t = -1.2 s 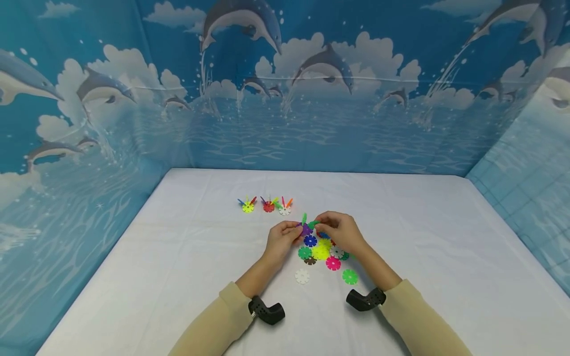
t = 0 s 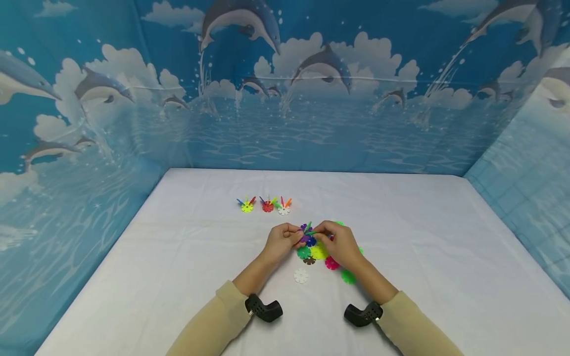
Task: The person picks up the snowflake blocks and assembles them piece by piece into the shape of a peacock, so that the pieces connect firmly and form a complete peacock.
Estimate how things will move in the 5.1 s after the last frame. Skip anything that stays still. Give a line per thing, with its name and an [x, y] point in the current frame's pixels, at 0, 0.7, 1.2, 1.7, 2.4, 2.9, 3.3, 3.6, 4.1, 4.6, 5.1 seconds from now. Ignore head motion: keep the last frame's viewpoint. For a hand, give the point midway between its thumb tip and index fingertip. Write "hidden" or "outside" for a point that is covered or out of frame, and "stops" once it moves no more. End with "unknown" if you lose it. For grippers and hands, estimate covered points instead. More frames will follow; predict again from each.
purple snowflake block: [305, 237] [231, 207] [228, 211] stops
light green snowflake block: [308, 226] [228, 198] [224, 203] stops
dark green snowflake block: [311, 233] [236, 202] [231, 203] stops
purple snowflake block: [305, 227] [305, 227] [305, 227] [305, 227] [309, 228] [311, 237] [313, 237] [307, 223] [305, 225] [310, 234] [310, 239]
light green snowflake block: [339, 223] [339, 223] [339, 223] [339, 226] [330, 226] [320, 233] [321, 232] [309, 215] [305, 215] [315, 225] [316, 231]
white snowflake block: [328, 223] [328, 223] [328, 223] [328, 223] [328, 223] [328, 223] [328, 223] [328, 223] [332, 226] [321, 230] [318, 236]
left hand: [311, 233] [236, 206] [232, 211] [296, 224] [318, 227] [321, 233] [321, 232] [313, 225] [313, 224] [317, 228] [318, 235]
right hand: [321, 234] [343, 220] [349, 221] [348, 227] [340, 227] [331, 236] [330, 232] [343, 222] [343, 226] [330, 230] [328, 238]

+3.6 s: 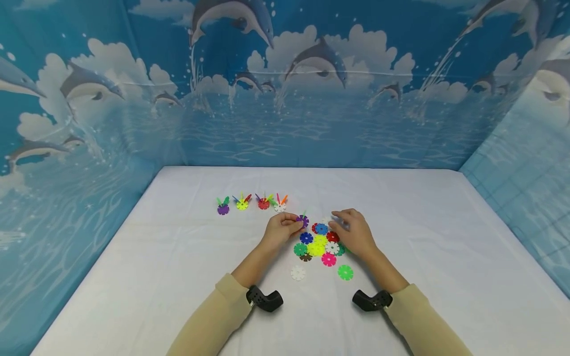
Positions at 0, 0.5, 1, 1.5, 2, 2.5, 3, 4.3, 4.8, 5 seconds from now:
purple snowflake block: [303, 221] [302, 222] [307, 231] [307, 237] [298, 206] stops
light green snowflake block: [305, 213] [301, 212] [311, 222] [312, 228] [297, 197] stops
white snowflake block: [327, 220] [328, 223] [317, 227] [314, 233] [303, 202] hidden hidden hidden hidden hidden
red snowflake block: [315, 227] [315, 227] [315, 227] [315, 227] [315, 227] [315, 227] [315, 227] [308, 232] [308, 237] [308, 237]
left hand: [309, 222] [309, 221] [314, 225] [315, 231] [305, 204] [307, 207] [312, 216] [319, 226] stops
right hand: [339, 218] [340, 222] [327, 227] [324, 235] [332, 220] [336, 225] [330, 230] [329, 226] [327, 229] [326, 230]

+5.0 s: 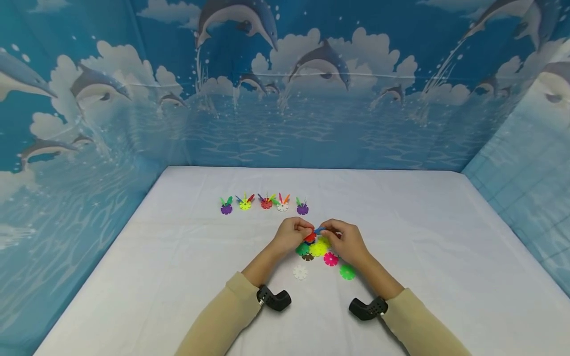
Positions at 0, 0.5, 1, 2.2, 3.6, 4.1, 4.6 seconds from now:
light blue snowflake block: [319, 231] [317, 236] [310, 221] [314, 227] [311, 233] [310, 227] [309, 232]
dark red snowflake block: [337, 237] [337, 237] [337, 237] [321, 233] [317, 240] [318, 233] [315, 235]
left hand: [321, 230] [320, 232] [315, 228] [318, 233] [316, 238] [316, 234] [316, 245]
right hand: [328, 231] [326, 237] [344, 229] [328, 235] [326, 242] [325, 235] [321, 238]

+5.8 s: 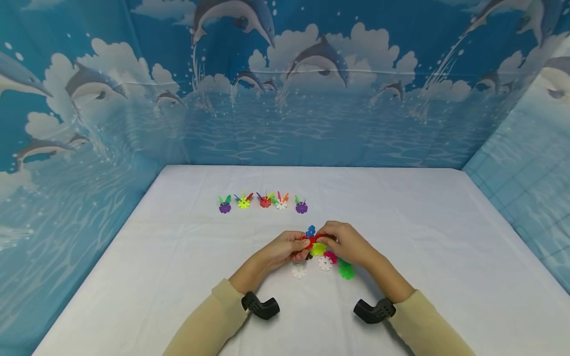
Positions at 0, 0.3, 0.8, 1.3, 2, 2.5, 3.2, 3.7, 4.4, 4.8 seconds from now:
red snowflake block: [311, 241] [311, 241] [311, 242] [303, 227] [307, 232] [300, 224] [302, 223] [307, 228] [308, 235] [311, 231]
light blue snowflake block: [311, 231] [310, 231] [311, 230] [299, 218] [303, 221] [298, 214] [296, 220] [295, 225] [298, 229] [300, 225]
dark red snowflake block: [319, 236] [317, 235] [317, 234] [307, 218] [311, 223] [307, 214] [306, 213] [301, 218] [304, 224] [307, 221]
yellow snowflake block: hidden hidden hidden [322, 241] [316, 229] [312, 224] [312, 220] [311, 217] [314, 226] [315, 222]
yellow snowflake block: [319, 249] [319, 249] [319, 249] [319, 249] [319, 249] [319, 249] [319, 228] stops
left hand: [318, 245] [318, 245] [319, 244] [314, 232] [317, 235] [313, 228] [312, 224] [320, 234] [321, 240] [321, 235]
right hand: [325, 241] [324, 239] [325, 235] [332, 239] [326, 234] [324, 230] stops

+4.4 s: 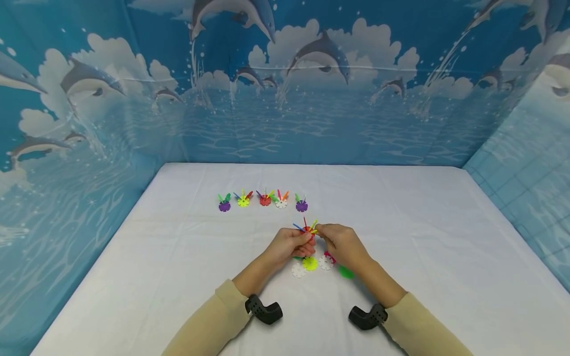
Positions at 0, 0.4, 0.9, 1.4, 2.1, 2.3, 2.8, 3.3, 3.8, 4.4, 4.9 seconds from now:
red snowflake block: [308, 233] [311, 230] [305, 222] [302, 220] [308, 224] [308, 227] [309, 228] [258, 210] [258, 217] stops
light blue snowflake block: [298, 227] [301, 224] [294, 223] [292, 222] [296, 223] [297, 225] [297, 226] [248, 210] [248, 217] stops
dark red snowflake block: [305, 222] [308, 219] [297, 214] [294, 211] [301, 215] [301, 216] [302, 218] [252, 203] [251, 212] stops
yellow snowflake block: [314, 224] [316, 221] [306, 212] [303, 209] [310, 213] [310, 216] [312, 217] [260, 201] [259, 210] stops
yellow snowflake block: [316, 230] [319, 227] [314, 217] [311, 214] [317, 218] [317, 221] [318, 223] [290, 217] [265, 211] stops
light blue snowflake block: [337, 248] [337, 248] [337, 248] [338, 246] [322, 226] [321, 230] [319, 232] [268, 212] [268, 219] stops
light green snowflake block: hidden hidden [353, 246] [353, 246] hidden hidden hidden hidden hidden [353, 244] [346, 235]
left hand: [322, 239] [321, 234] [314, 228] [313, 226] [319, 229] [320, 232] [320, 233] [270, 216] [268, 229] [318, 232] [320, 232]
right hand: [327, 230] [329, 228] [346, 240] [347, 248] [328, 231] [328, 234] [326, 236] [335, 225] [339, 225] [360, 243] [351, 240]

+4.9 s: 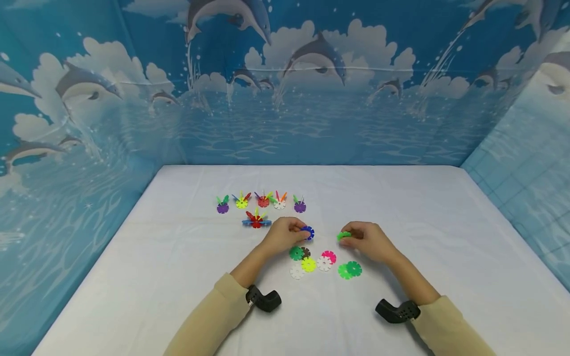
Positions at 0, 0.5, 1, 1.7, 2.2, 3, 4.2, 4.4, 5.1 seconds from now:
dark blue snowflake block: [308, 232] [309, 239] [311, 246] [305, 237] [302, 230] [309, 232] [311, 239] [311, 238] [308, 227]
light green snowflake block: [344, 235] [321, 237] [317, 242] [313, 232] [303, 220] [313, 223] [309, 228] [309, 227] [299, 221]
white snowflake block: [324, 263] [324, 263] [324, 263] [324, 263] [320, 263] [325, 230] [320, 236] [320, 236] [310, 218]
left hand: [318, 233] [321, 241] [319, 247] [315, 236] [312, 233] [317, 233] [322, 242] [322, 241] [316, 232]
right hand: [349, 241] [329, 238] [329, 244] [332, 243] [328, 263] [333, 231] [329, 237] [329, 237] [356, 267]

